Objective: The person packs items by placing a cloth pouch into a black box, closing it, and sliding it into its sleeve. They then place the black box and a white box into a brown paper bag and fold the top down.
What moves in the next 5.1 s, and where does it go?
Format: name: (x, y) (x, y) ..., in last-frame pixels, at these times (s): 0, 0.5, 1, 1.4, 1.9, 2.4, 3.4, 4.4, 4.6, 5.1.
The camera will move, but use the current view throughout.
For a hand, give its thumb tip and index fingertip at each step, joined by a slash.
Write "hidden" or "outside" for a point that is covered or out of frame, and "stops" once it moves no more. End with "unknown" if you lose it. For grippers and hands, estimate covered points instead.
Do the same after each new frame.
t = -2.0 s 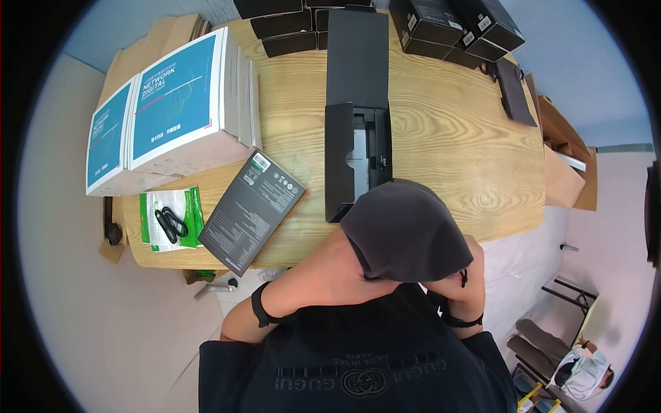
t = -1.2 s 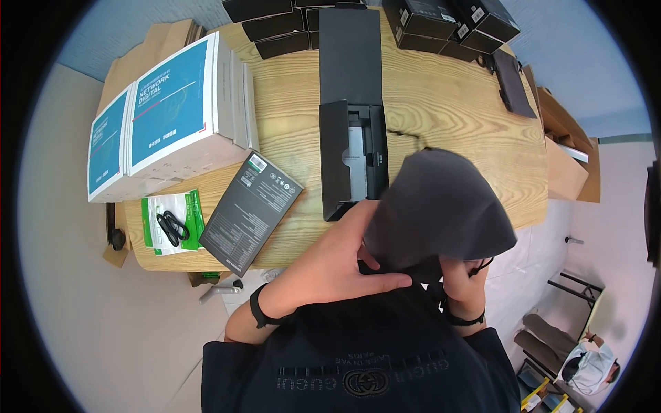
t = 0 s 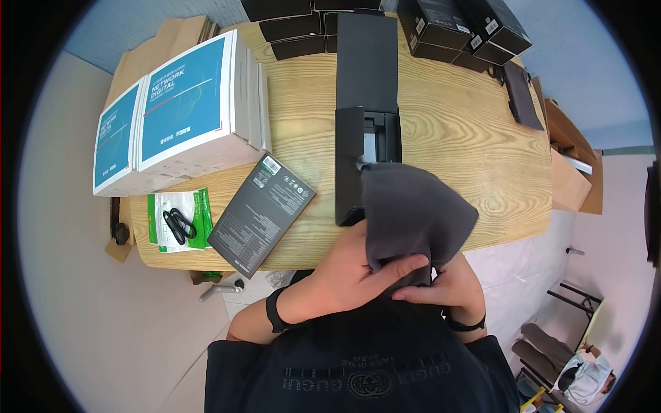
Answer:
dark gray drawstring pouch: (413, 219) (406, 223) (384, 210) (382, 221) (382, 235) (393, 238) (465, 245) (460, 220) (459, 221) (445, 189)
left hand: (419, 265)/(419, 239) (413, 254)/(413, 233) (395, 254)/(393, 203) (398, 274)/(393, 210) (407, 268)/(406, 224) (409, 282)/(415, 241) (444, 271)/(457, 245) (427, 248)/(449, 228) (428, 245)/(447, 226) (422, 241)/(440, 216)
right hand: (396, 294)/(400, 240) (396, 299)/(387, 244) (421, 263)/(443, 231) (427, 270)/(432, 241) (437, 250)/(436, 233) (431, 273)/(430, 259) (473, 288)/(480, 239) (505, 198)/(503, 185) (502, 218)/(505, 205) (464, 219)/(464, 201)

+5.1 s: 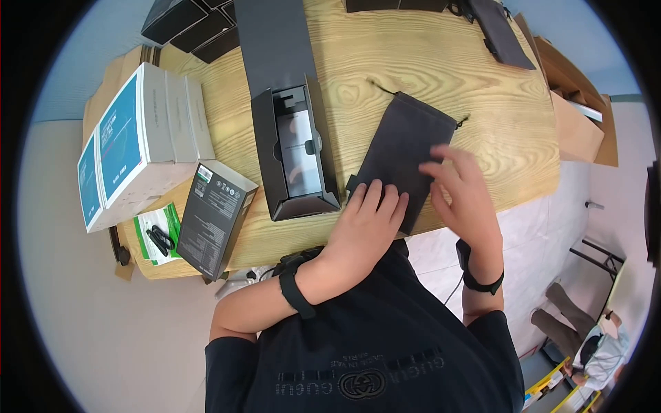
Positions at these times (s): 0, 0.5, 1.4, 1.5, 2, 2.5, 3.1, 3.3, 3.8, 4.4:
dark gray drawstring pouch: (403, 157) (391, 155) (402, 149) (402, 149) (401, 153) (399, 161) (396, 159) (396, 162) (403, 155) (384, 164)
left hand: (383, 224)/(400, 191) (380, 222)/(386, 202) (386, 205)/(395, 185) (385, 203)/(394, 183) (377, 208)/(392, 183) (381, 200)/(395, 172) (378, 199)/(393, 166) (378, 199)/(393, 168) (379, 189)/(389, 150) (314, 221)/(322, 180)
right hand: (434, 191)/(428, 169) (406, 231)/(403, 201) (423, 192)/(430, 180) (424, 190)/(432, 180) (420, 212)/(416, 187) (424, 191)/(424, 176) (420, 190)/(423, 166) (424, 201)/(420, 174) (421, 154)/(420, 141) (403, 189)/(394, 140)

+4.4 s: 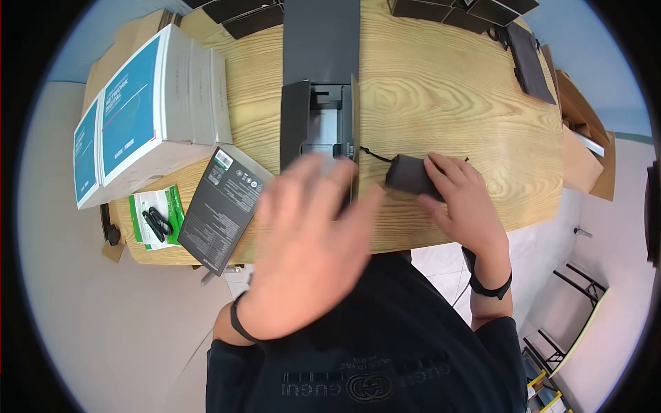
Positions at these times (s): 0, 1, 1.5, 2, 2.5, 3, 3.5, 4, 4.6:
dark gray drawstring pouch: (415, 177) (291, 172) (312, 163) (318, 161) (324, 149) (319, 151) (331, 130) hidden hidden
black box with hinged lid: (320, 129) (320, 142) (320, 146) (330, 142) (333, 143) (333, 143) (332, 141) (340, 144) (331, 166)
left hand: (354, 230)/(371, 190) (289, 214)/(272, 168) (294, 220)/(276, 172) (294, 220)/(280, 171) (292, 219)/(280, 168) (292, 220)/(281, 167) (334, 226)/(344, 179) (323, 226)/(330, 201) (294, 252)/(294, 230)
right hand: (426, 202)/(428, 155) (293, 196)/(310, 156) (320, 171)/(329, 124) (330, 170)/(343, 125) (343, 175)/(333, 151) (348, 173)/(337, 147) (367, 180)/(358, 147) (413, 8)/(371, 15) (328, 243)/(310, 183)

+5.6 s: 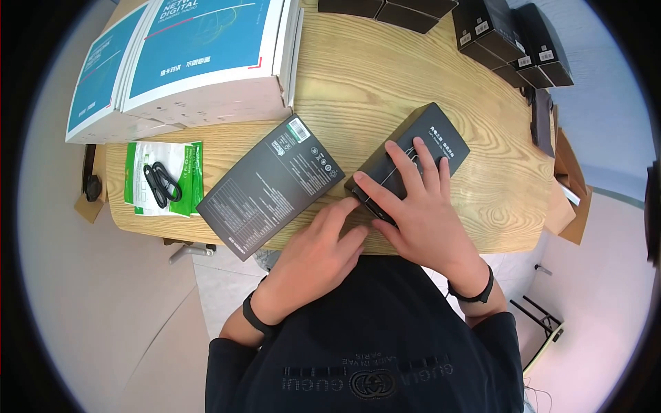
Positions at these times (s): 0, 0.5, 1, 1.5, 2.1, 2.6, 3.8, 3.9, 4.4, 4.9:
gray printed box sleeve: (271, 186) (271, 186) (309, 210) (320, 207) (355, 201) (370, 184) (358, 48) stops
gray printed box sleeve: (489, 33) (489, 33) (489, 33) (489, 33) (489, 33) (489, 33) (489, 33) (489, 33) (501, 45) (407, 218)
left hand: (355, 250)/(365, 229) (314, 265)/(313, 235) (285, 262)/(270, 201) (301, 255)/(296, 198) (315, 236)/(307, 177) (365, 244)/(356, 192) (405, 164)/(415, 112) (405, 218)/(415, 173) (369, 248)/(381, 220) (348, 245)/(357, 197)
right hand: (378, 224)/(360, 179) (393, 218)/(394, 152) (421, 176)/(439, 129) (417, 178)/(438, 131) (414, 206)/(435, 153) (391, 252)/(407, 187) (499, 56)/(517, 37) (502, 45)/(525, 34) (519, 89)/(538, 70) (456, 252)/(458, 205)

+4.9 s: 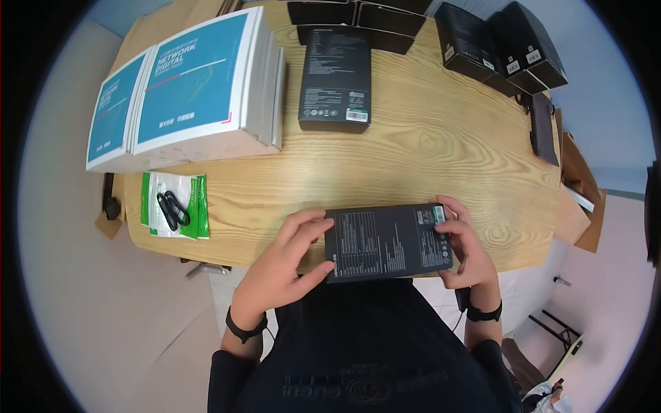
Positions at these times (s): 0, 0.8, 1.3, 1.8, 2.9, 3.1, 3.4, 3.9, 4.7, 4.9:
gray printed box sleeve: (387, 243) (361, 244) (361, 239) (291, 234) (298, 265) stops
black box with hinged lid: hidden hidden (418, 231) (401, 224) (400, 227) (391, 223) (389, 227) (388, 223) (398, 223) (395, 224)
left hand: (326, 268)/(332, 225) (308, 273)/(329, 235) (329, 283)/(342, 219) (261, 273)/(258, 207) (329, 267)/(301, 202) (273, 276)/(202, 290) (376, 280)/(400, 246) (368, 262)/(387, 251) (376, 270)/(396, 252) (369, 267)/(387, 247)
right hand: (441, 275)/(438, 228) (399, 256)/(399, 194) (398, 263)/(398, 197) (434, 252)/(449, 186) (427, 268)/(458, 205) (426, 258)/(444, 208) (426, 240)/(435, 207) (426, 243)/(431, 199) (523, 146)/(526, 140) (528, 112)/(537, 102)

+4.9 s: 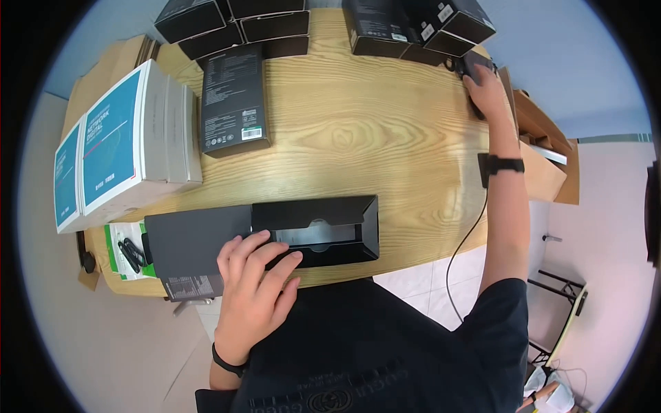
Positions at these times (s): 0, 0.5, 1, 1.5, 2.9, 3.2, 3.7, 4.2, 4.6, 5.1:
gray printed box sleeve: (193, 287) (193, 287) (193, 287) (193, 287) (316, 231) (337, 166) (359, 144) (348, 141) stops
black box with hinged lid: (308, 231) (304, 232) (305, 233) (302, 236) (431, 199) (442, 168) (420, 165) stops
dark gray drawstring pouch: (477, 80) (477, 80) (482, 80) (488, 94) (438, 250) (437, 243) (425, 252) (279, 311) (223, 258) (261, 258)
small coiled black cable: hidden (481, 71) hidden hidden hidden hidden hidden hidden (284, 221) (311, 248)
left hand: (288, 280)/(294, 258) (270, 281)/(270, 266) (277, 291)/(280, 280) (264, 292)/(265, 282) (282, 262)/(294, 223) (321, 234)/(343, 197) (329, 203)/(340, 177) (270, 322)/(264, 257) (215, 311)/(215, 268) (256, 315)/(261, 293)
right hand: (462, 76)/(471, 64) (486, 74)/(483, 82) (474, 102)/(483, 102) (499, 105)/(497, 108) (464, 204)/(470, 194) (476, 197)/(478, 205) (457, 221)/(460, 208) (325, 345)/(317, 338) (259, 228)/(265, 209) (293, 261)/(292, 234)

